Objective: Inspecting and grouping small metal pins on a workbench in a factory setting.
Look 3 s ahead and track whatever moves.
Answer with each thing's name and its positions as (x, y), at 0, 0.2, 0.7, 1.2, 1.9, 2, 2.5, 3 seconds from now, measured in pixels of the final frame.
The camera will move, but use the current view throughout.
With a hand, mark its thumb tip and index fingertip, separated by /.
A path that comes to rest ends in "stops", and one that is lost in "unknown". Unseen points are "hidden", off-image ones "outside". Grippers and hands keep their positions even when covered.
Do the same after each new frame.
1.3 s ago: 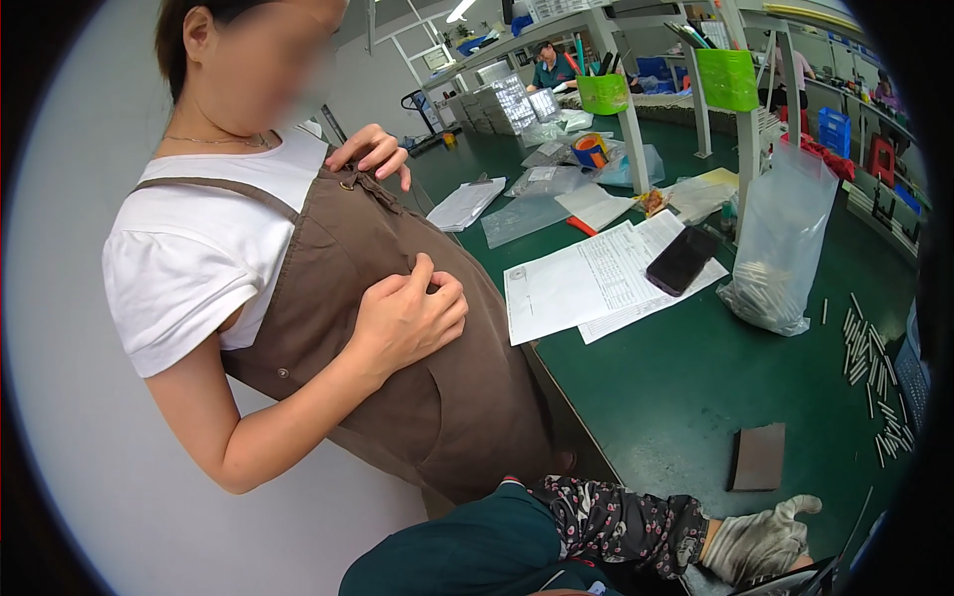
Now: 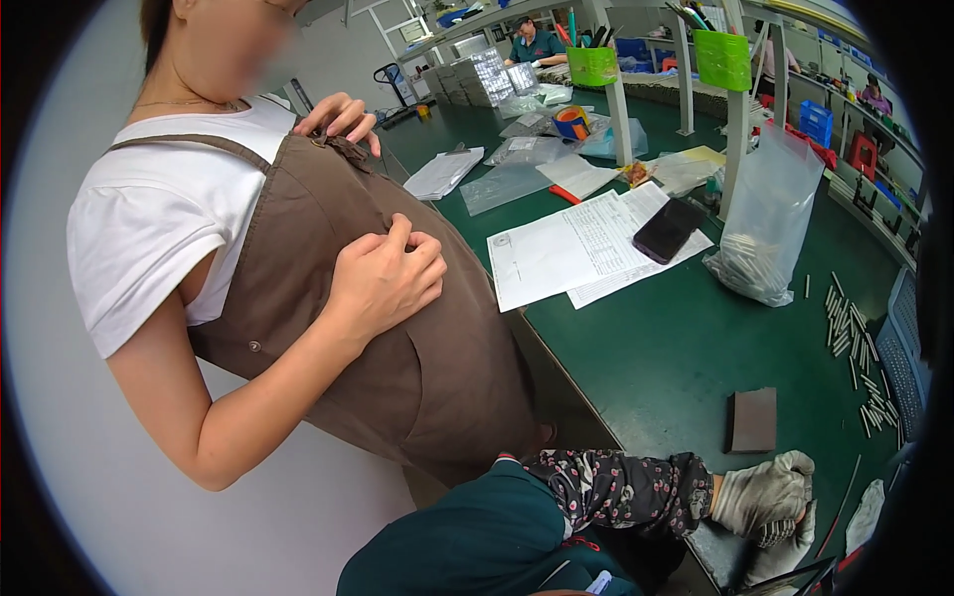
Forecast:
bundle of small metal pins: (775, 529) (776, 520) (774, 440) (775, 440) (772, 422) (757, 398) (729, 367) (722, 367)
left hand: (788, 523)/(784, 518) (778, 526)/(791, 514) (776, 462)/(793, 431) (773, 459)/(788, 432) (772, 449)/(786, 418) (763, 416)/(773, 392) (733, 394)/(738, 358) (730, 387)/(741, 366)
right hand: (819, 499)/(800, 479) (812, 502)/(796, 481) (798, 469)/(770, 454) (780, 462)/(786, 448) (788, 464)/(792, 451) (789, 463)/(792, 451) (840, 471)/(850, 462) (715, 413)/(755, 368)

